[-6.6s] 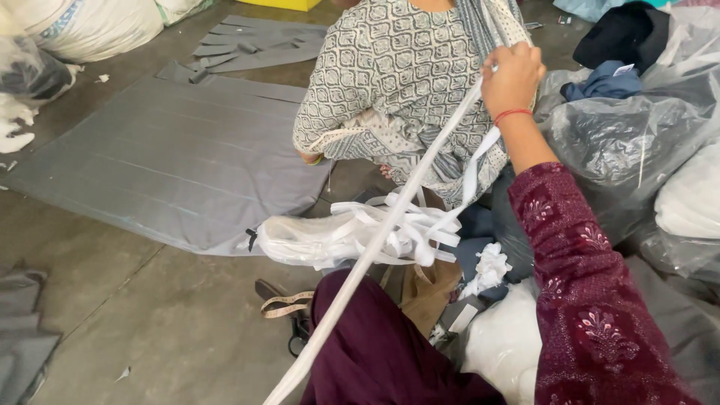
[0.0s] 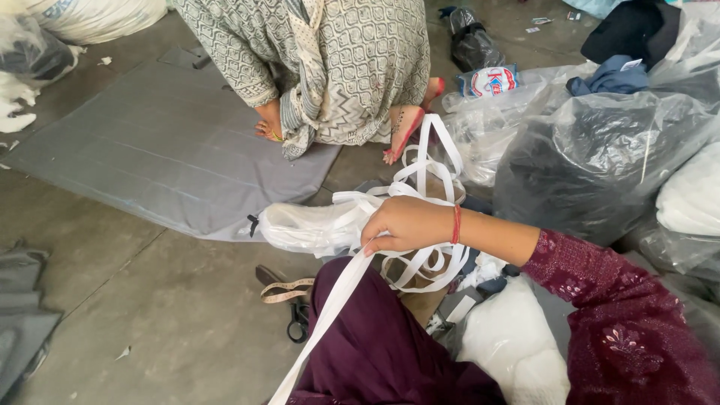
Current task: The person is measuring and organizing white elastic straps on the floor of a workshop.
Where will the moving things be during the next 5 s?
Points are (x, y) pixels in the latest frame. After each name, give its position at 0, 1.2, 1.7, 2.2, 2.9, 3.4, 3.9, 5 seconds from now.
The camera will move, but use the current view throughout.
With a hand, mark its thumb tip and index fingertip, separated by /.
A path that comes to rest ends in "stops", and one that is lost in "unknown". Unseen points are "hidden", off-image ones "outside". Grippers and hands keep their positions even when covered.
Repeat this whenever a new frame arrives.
long white strap: (338, 298) (307, 361) (348, 381) (379, 298) outside (347, 369) (353, 331) (315, 381)
right hand: (369, 255)/(369, 253) (400, 273)/(397, 266) (398, 316)/(399, 310) (473, 158)/(479, 150) (362, 336)/(377, 327) unknown

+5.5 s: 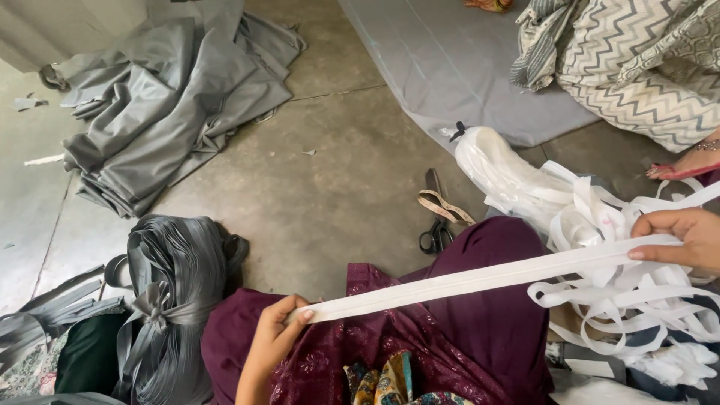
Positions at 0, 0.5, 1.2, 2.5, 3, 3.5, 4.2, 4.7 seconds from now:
long white strap: (472, 280) (481, 268) (465, 258) (437, 269) (419, 289) (427, 283) (431, 254) (423, 269)
beige measuring tape: (443, 207) (443, 207) (443, 207) (448, 203) (437, 216) (427, 213) (385, 270) (384, 279)
left hand: (311, 311)/(309, 316) (196, 282)/(200, 286) (299, 295)/(296, 291) (307, 280)/(310, 275) (305, 294)/(308, 288) (336, 298)/(343, 290) (339, 288)/(345, 282) (362, 304)/(364, 298)

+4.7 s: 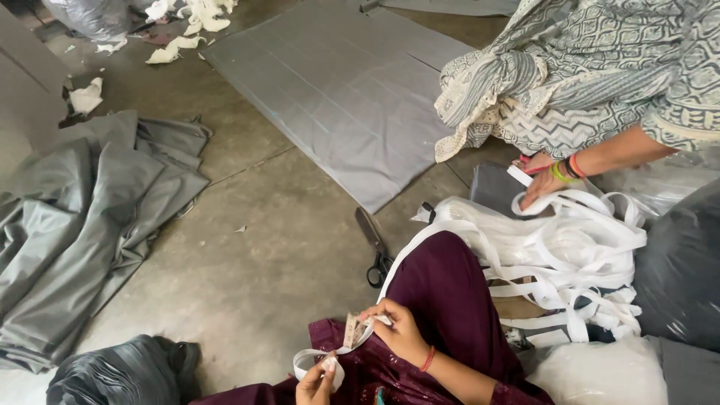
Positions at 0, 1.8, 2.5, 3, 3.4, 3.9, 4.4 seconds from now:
long white strap: (377, 309) (314, 330) (339, 305) (366, 310) (366, 330) (369, 338) (352, 357)
beige measuring tape: (351, 331) (322, 318) hidden hidden hidden hidden (427, 313)
left hand: (333, 366)/(334, 359) (236, 376)/(216, 376) (272, 354)/(259, 349) (277, 360)/(264, 355) (204, 388)/(188, 383) outside outside
right hand: (369, 323)/(373, 323) (389, 301)/(402, 287) (400, 251)/(413, 242) (461, 270)/(477, 258) (514, 302)/(526, 296) (535, 272)/(546, 281) (514, 318)/(519, 314)

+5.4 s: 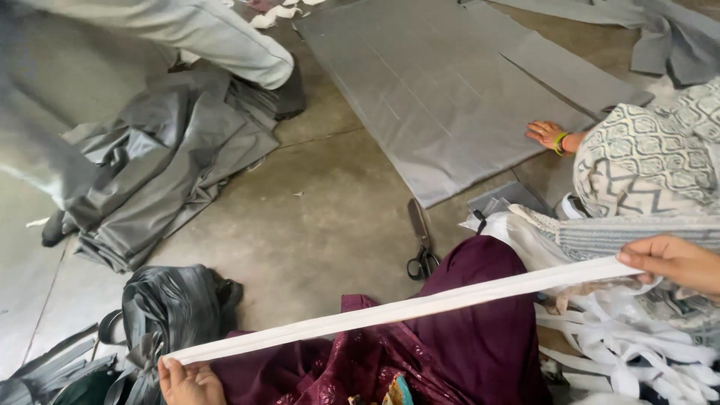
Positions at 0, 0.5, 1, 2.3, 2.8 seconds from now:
long white strap: (399, 311) (385, 303) (377, 320) (419, 322) (448, 333)
beige measuring tape: (544, 296) (589, 283) (527, 281) (467, 318) (466, 320)
right hand: (621, 258)/(624, 272) (611, 249)/(628, 264) (621, 281)/(637, 276) (326, 379)/(331, 363) (370, 380)/(367, 372)

